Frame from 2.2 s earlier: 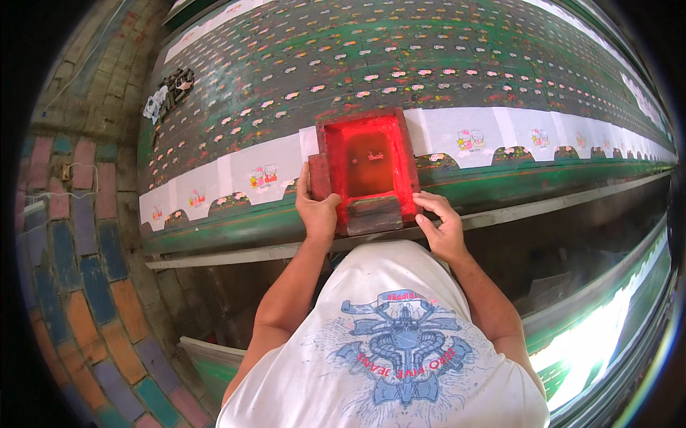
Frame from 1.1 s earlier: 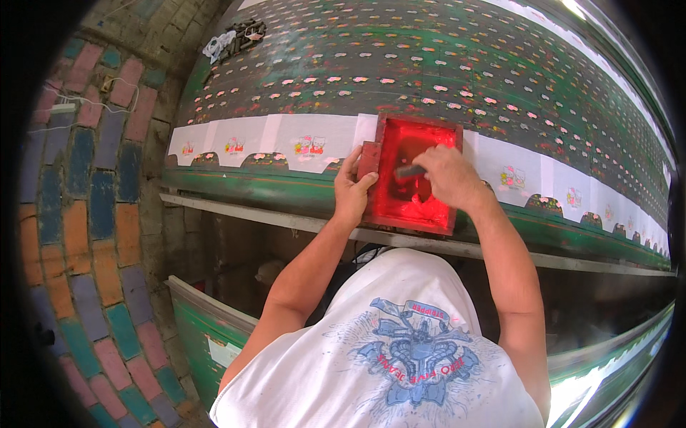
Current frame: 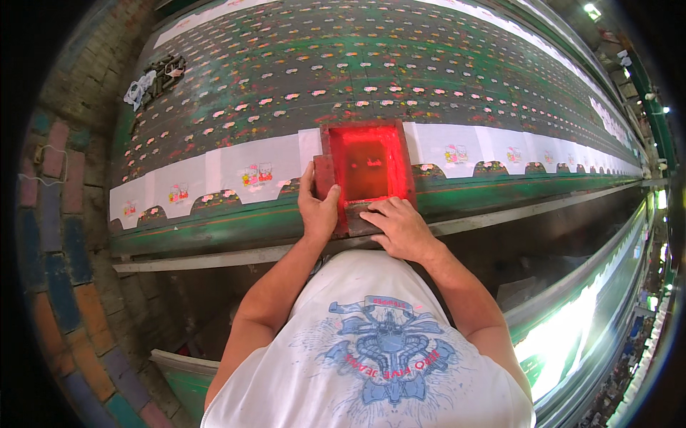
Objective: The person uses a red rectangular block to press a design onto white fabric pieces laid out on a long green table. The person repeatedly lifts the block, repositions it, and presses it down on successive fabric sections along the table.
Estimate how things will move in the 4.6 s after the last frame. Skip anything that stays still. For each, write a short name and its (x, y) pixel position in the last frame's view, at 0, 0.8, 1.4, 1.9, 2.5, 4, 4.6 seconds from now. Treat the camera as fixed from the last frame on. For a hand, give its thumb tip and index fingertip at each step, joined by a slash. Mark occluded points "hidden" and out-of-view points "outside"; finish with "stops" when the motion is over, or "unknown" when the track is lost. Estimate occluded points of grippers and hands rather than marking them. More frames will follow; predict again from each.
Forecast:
red wooden screen-printing frame: (368, 175) (408, 166) (458, 169) (448, 168) (455, 166) stops
small dark squeegee: (369, 216) (416, 213) (465, 205) (458, 204) (460, 208) (459, 180) (455, 172)
left hand: (336, 187)/(311, 164) (382, 190)/(356, 152) (429, 189)/(403, 157) (429, 189)/(403, 156) (433, 187)/(407, 158) (431, 176)/(410, 147) (431, 172)/(414, 146)
right hand: (377, 234)/(367, 216) (441, 212)/(441, 196) (493, 203)/(492, 191) (469, 212)/(463, 197) (452, 197)/(447, 168) (478, 185)/(468, 175) (468, 179)/(458, 169)

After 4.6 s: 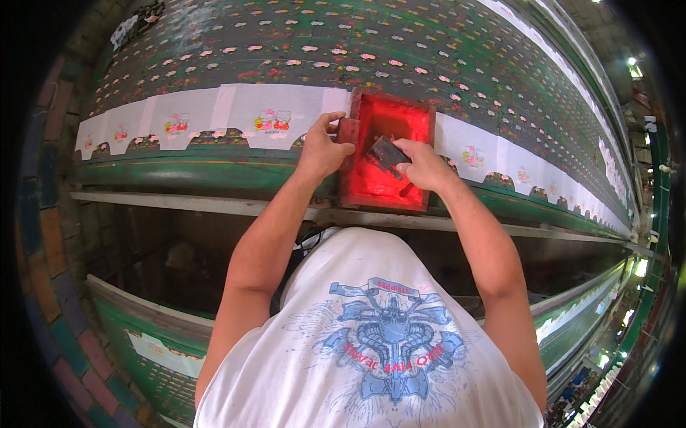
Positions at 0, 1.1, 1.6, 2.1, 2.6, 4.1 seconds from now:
red wooden screen-printing frame: (389, 152) (389, 152) (386, 151) (387, 150) (462, 163) (466, 170)
small dark squeegee: (391, 156) (393, 117) (384, 174) (384, 189) (455, 200) (476, 146)
left hand: (352, 148)/(342, 116) (350, 150)/(340, 116) (347, 151)/(333, 119) (352, 163)/(332, 121) (429, 173)/(414, 133) (442, 176)/(426, 142)
right hand: (399, 167)/(392, 152) (410, 124)/(394, 108) (400, 184)/(383, 166) (392, 206)/(390, 187) (466, 215)/(464, 201) (485, 155)/(475, 143)

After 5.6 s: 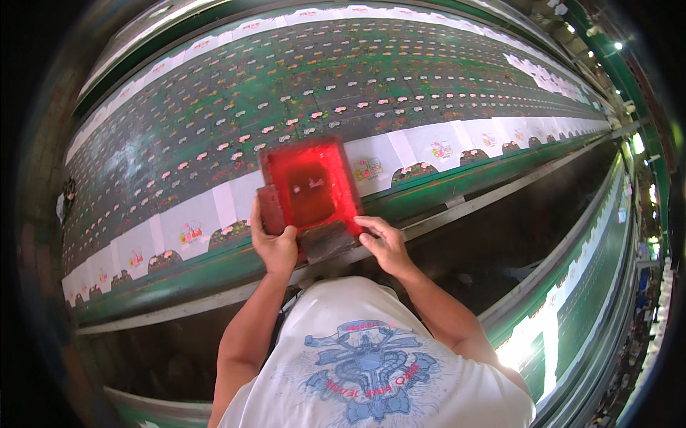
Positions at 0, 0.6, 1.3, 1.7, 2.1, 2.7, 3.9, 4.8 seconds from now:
red wooden screen-printing frame: (310, 195) (368, 184) (367, 185) (372, 184) (372, 184) (360, 181) stops
small dark squeegee: (327, 242) (384, 219) (380, 219) (367, 166) (374, 191) (372, 218) (367, 218) (366, 219)
left hand: (290, 227)/(257, 197) (346, 210)/(313, 183) (345, 209)/(311, 184) (342, 200)/(316, 182) (343, 200)/(318, 183) (320, 195)/(308, 181) (314, 192)/(307, 180) (314, 192)/(307, 180)
right hand: (361, 236)/(357, 220) (430, 210)/(424, 198) (390, 225)/(383, 217) (384, 164)/(368, 160) (392, 191)/(370, 186) (377, 240)/(370, 218) (371, 238)/(370, 217) (371, 236)/(368, 215)

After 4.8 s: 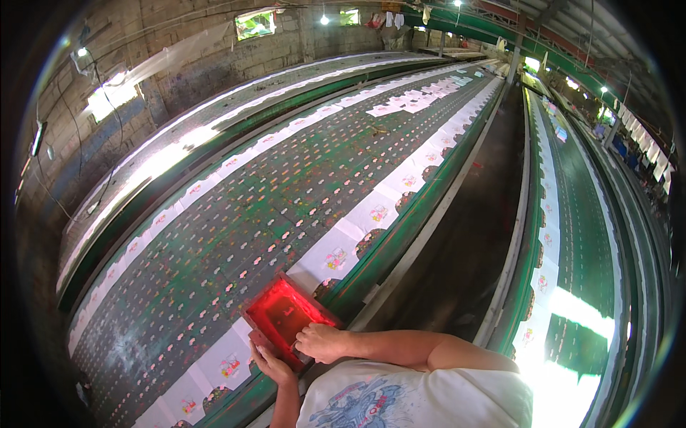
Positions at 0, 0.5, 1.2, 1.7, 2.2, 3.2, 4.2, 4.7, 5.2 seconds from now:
red wooden screen-printing frame: (288, 320) (288, 319) (289, 318) (289, 319) (287, 322) (340, 268) stops
small dark squeegee: (308, 349) (307, 348) (308, 347) (308, 348) (307, 347) (366, 288) (365, 284) (360, 282) (330, 249)
left hand: (258, 347)/(251, 339) (259, 346)/(252, 338) (258, 346)/(251, 339) (258, 347)/(251, 339) (273, 343)/(252, 338) (333, 297)/(300, 293) (336, 294)/(302, 289) (336, 292)/(304, 290) (329, 290)/(307, 288)
right hand: (319, 359)/(306, 346) (319, 359)/(306, 345) (319, 358)/(306, 345) (319, 358)/(306, 346) (320, 358)/(307, 346) (385, 269)/(376, 261) (383, 288)/(369, 282) (372, 279)/(358, 279) (340, 247)/(327, 248)

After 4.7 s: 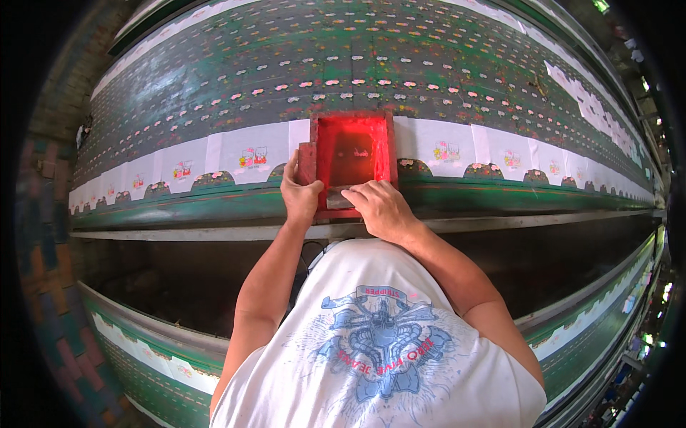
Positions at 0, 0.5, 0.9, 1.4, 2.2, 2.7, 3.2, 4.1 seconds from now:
red wooden screen-printing frame: (353, 165) (357, 167) (355, 169) (355, 165) (349, 153) (366, 150) (463, 149) (477, 168)
small dark squeegee: (347, 198) (358, 135) (352, 169) (351, 207) (346, 211) (371, 203) (478, 200) (485, 212)
left hand: (320, 182)/(298, 151) (318, 174)/(304, 152) (318, 177)/(304, 154) (325, 180)/(301, 152) (318, 186)/(296, 150) (325, 173)/(303, 133) (429, 169)/(411, 124) (441, 182)/(423, 139)
right hand: (361, 207)/(349, 194) (372, 143)/(357, 132) (371, 177)/(349, 164) (358, 221)/(348, 202) (356, 190)/(370, 157) (401, 193)/(419, 164) (521, 190)/(533, 172) (500, 202)/(501, 179)

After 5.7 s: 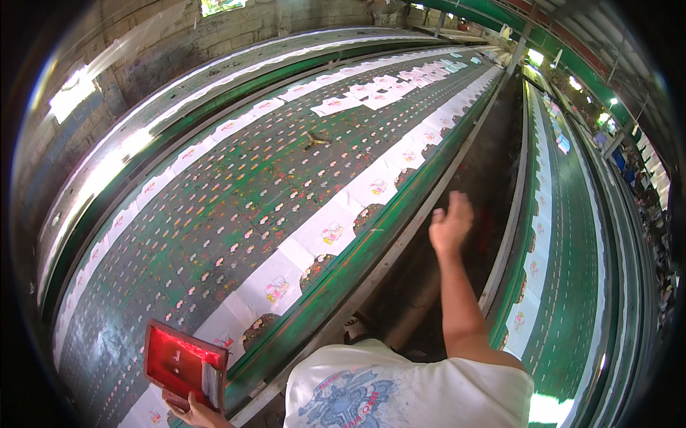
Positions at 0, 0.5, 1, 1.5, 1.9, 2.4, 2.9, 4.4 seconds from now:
red wooden screen-printing frame: (187, 366) (231, 321) (281, 295) (284, 294) (286, 294) (287, 296) (285, 298) (284, 291)
small dark squeegee: (211, 383) (256, 346) (306, 321) (310, 319) (306, 321) (282, 294) (288, 304) (305, 322)
left hand: (188, 395)/(165, 398) (228, 348)/(195, 346) (275, 319)/(241, 315) (280, 317)/(245, 314) (280, 318)/(244, 316) (265, 320)/(245, 317) (265, 321)/(244, 316) (260, 318)/(244, 312)
right hand: (441, 210)/(456, 193) (312, 316)/(301, 300) (332, 295)/(325, 277) (330, 307)/(318, 293) (323, 320)/(307, 318) (294, 288)/(282, 291) (300, 302)/(285, 301) (316, 327)/(309, 322)

